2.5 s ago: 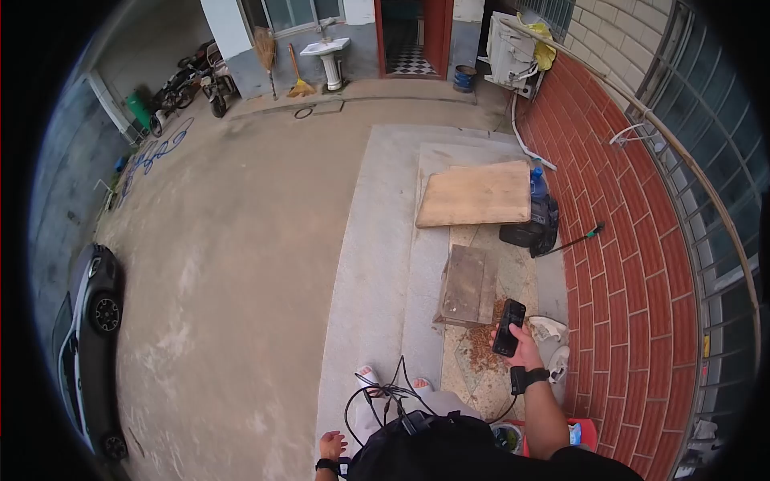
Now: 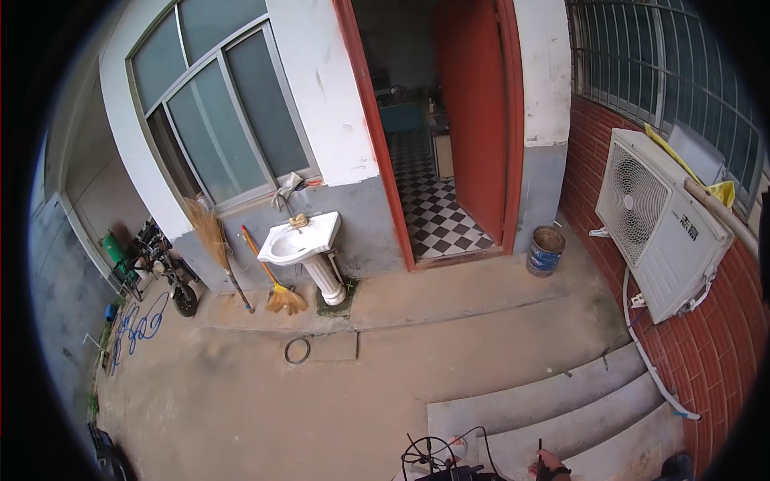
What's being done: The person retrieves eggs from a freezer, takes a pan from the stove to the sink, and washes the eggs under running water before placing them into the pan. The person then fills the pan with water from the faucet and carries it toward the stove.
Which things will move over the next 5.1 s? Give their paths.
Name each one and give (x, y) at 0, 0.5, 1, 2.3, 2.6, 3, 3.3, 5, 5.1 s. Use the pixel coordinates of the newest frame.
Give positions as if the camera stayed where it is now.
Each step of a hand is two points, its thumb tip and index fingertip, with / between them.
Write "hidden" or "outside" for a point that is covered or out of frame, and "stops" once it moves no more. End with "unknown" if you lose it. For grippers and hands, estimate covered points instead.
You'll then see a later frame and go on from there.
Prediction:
black smartphone: hidden hidden (525, 304) (444, 150) (436, 131) (442, 129) (450, 130) hidden hidden

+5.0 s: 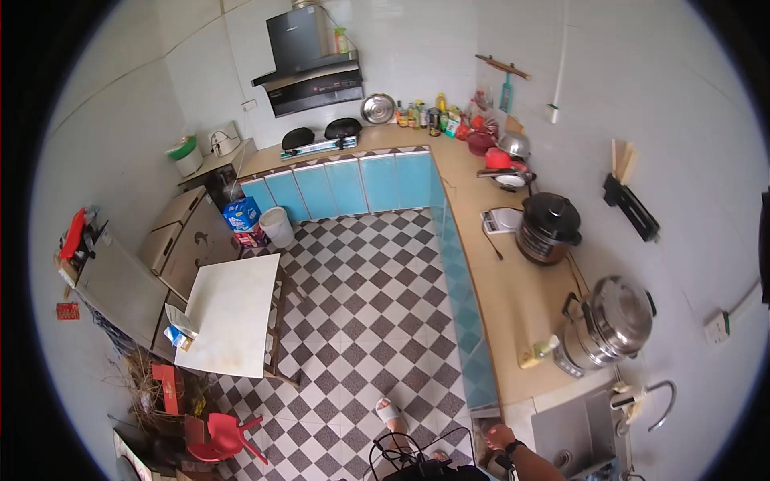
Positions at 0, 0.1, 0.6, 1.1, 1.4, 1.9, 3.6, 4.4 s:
left hand: (345, 480)/outside (340, 464)/(342, 468) (306, 358)/(308, 364) (317, 337)/(317, 341) (308, 299)/(311, 304) (275, 238)/(276, 241) (211, 247)/(214, 246) (183, 238)/(186, 238)
right hand: (485, 435)/(487, 440) (482, 425)/(483, 429) (479, 356)/(476, 360) (424, 264)/(424, 266) (372, 210)/(373, 212) (348, 190)/(349, 194) (195, 190)/(191, 190) (190, 198)/(183, 200)

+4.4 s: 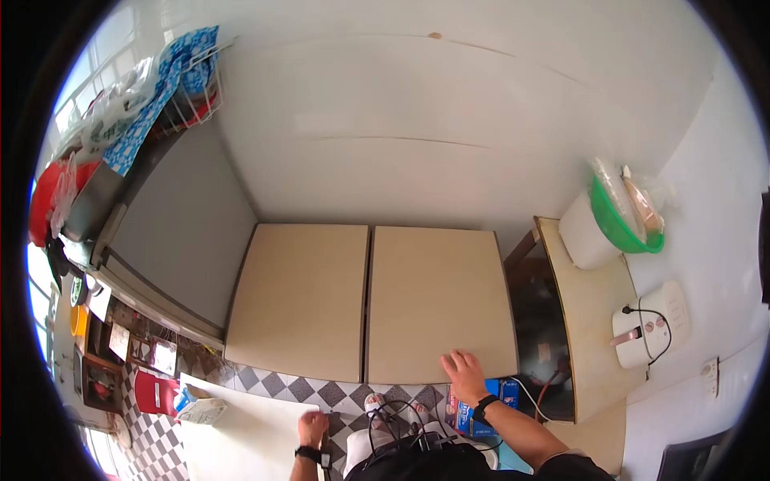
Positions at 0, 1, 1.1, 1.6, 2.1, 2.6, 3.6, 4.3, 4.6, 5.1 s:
beige chest freezer lid: (439, 303) (458, 183) (455, 176) (448, 163) (457, 172) stops
brown egg: hidden hidden hidden hidden hidden hidden hidden (435, 341) (404, 317) (361, 358)
left hand: (320, 413)/(324, 416) (318, 339)/(321, 341) (320, 338)/(322, 341) (325, 335)/(324, 344) (326, 334)/(326, 343) (329, 342)/(329, 343) (335, 339)/(331, 338) (343, 333)/(344, 331) (401, 306)/(411, 307) (362, 346)/(365, 349)
right hand: (454, 378)/(444, 357) (497, 160)/(502, 147) (494, 146)/(499, 137) (482, 114)/(489, 102) (488, 140)/(495, 121) (455, 339)/(452, 337) (439, 363)/(440, 363) (437, 348)/(430, 339) (413, 321)/(406, 304) (448, 356)/(448, 357)

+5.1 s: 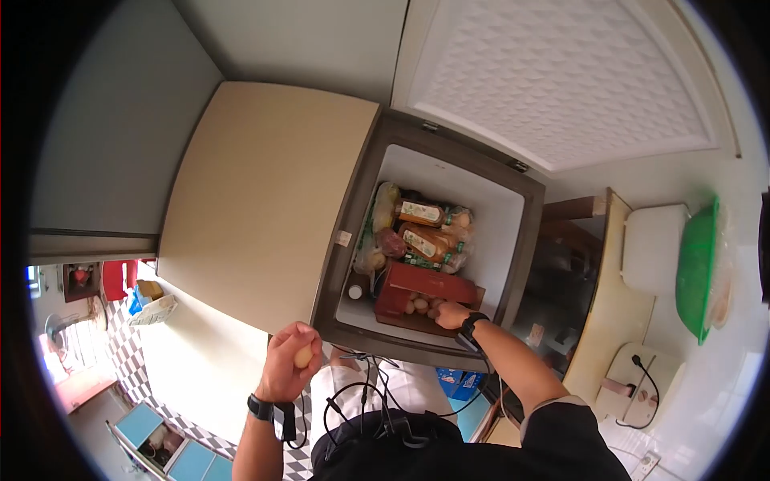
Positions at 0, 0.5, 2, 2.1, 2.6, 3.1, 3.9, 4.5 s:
brown egg: (303, 356) (336, 359) (338, 305) (344, 309) (325, 332) (327, 335) (343, 317) (347, 330)
brown egg: hidden hidden (357, 336) (352, 342) (322, 362) (327, 364) (340, 348) (341, 356)
brown egg: hidden hidden hidden hidden hidden hidden (422, 308) (374, 336)
left hand: (309, 334)/(312, 339) (340, 340)/(343, 341) (325, 287)/(352, 298) (333, 290)/(357, 302) (317, 315)/(337, 319) (319, 322)/(335, 321) (348, 318)/(360, 308) (347, 325)/(373, 318)
right hand: (434, 317)/(433, 313) (438, 316)/(433, 311) (358, 351)/(352, 331) (358, 359)/(355, 343) (443, 319)/(442, 316) (435, 310)/(433, 304) (420, 318)/(429, 302) (393, 339)/(398, 321)

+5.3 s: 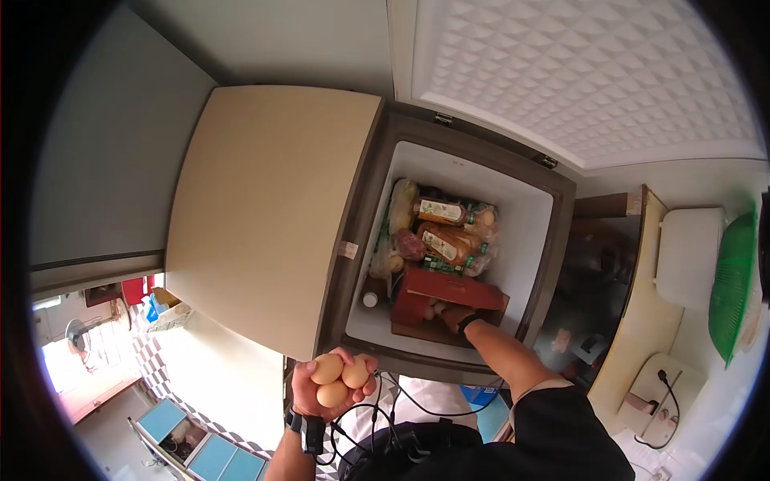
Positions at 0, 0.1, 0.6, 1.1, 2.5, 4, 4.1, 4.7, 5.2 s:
beige chest freezer lid: (571, 75) (571, 75) (571, 75) (571, 75) (571, 75) (592, 40) (592, 41) (629, 183) (478, 317)
brown egg: (326, 368) (326, 367) (318, 358) (280, 356) (274, 355) (200, 472) (204, 475) (196, 458) (193, 457)
brown egg: (332, 393) (332, 392) (326, 386) (292, 389) (295, 377) outside outside (217, 472) (212, 471)
brown egg: (355, 374) (355, 371) (348, 366) (313, 368) (306, 352) (213, 469) (215, 469) (210, 455) (208, 458)
pale egg: hidden hidden (440, 320) (352, 377) (335, 358) (231, 471) (231, 470) (231, 459) (228, 465)
left hand: (309, 358)/(350, 362) (309, 358)/(349, 362) (304, 344)/(342, 355) (266, 332)/(298, 356) (248, 350)/(290, 338) (189, 470)/(200, 468) (193, 472)/(201, 469) (182, 455)/(196, 452) (178, 450)/(194, 452)
right hand: (448, 319)/(446, 313) (444, 315)/(442, 307) (440, 330)/(439, 320) (346, 390)/(353, 364) (481, 219)/(483, 214) unknown

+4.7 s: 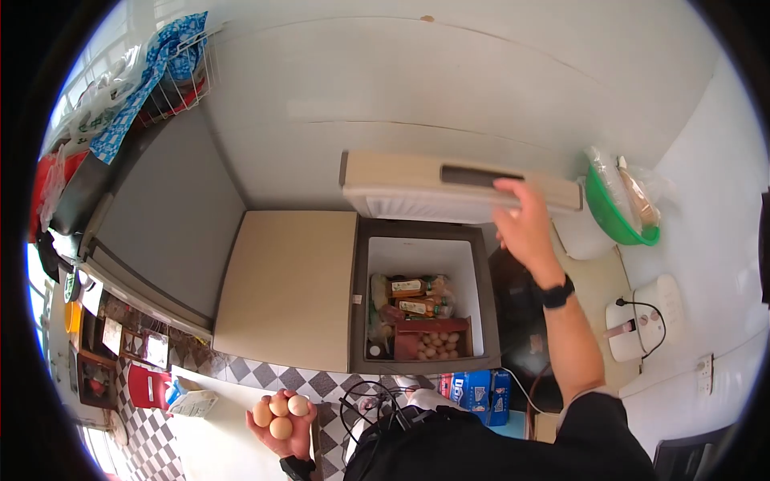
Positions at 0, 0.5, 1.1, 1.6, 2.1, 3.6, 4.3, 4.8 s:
beige chest freezer lid: (451, 190) (433, 282) (399, 302) (399, 302) hidden hidden hidden hidden
brown egg: (262, 414) (256, 421) (255, 477) outside hidden hidden hidden hidden
brown egg: (280, 428) (273, 436) outside outside hidden hidden hidden hidden
brown egg: (279, 405) (274, 416) (268, 467) outside hidden hidden hidden hidden
pale egg: (298, 405) (293, 418) (283, 462) outside hidden hidden hidden hidden
light brown egg: hidden (490, 368) (440, 369) (280, 463) outside hidden hidden hidden
left hand: (247, 414)/(265, 404) (241, 417)/(261, 411) (243, 479)/(255, 467) outside unknown
right hand: (499, 209)/(503, 187) (486, 351)/(485, 350) (426, 360)/(426, 361) (278, 468)/(276, 466) outside unknown

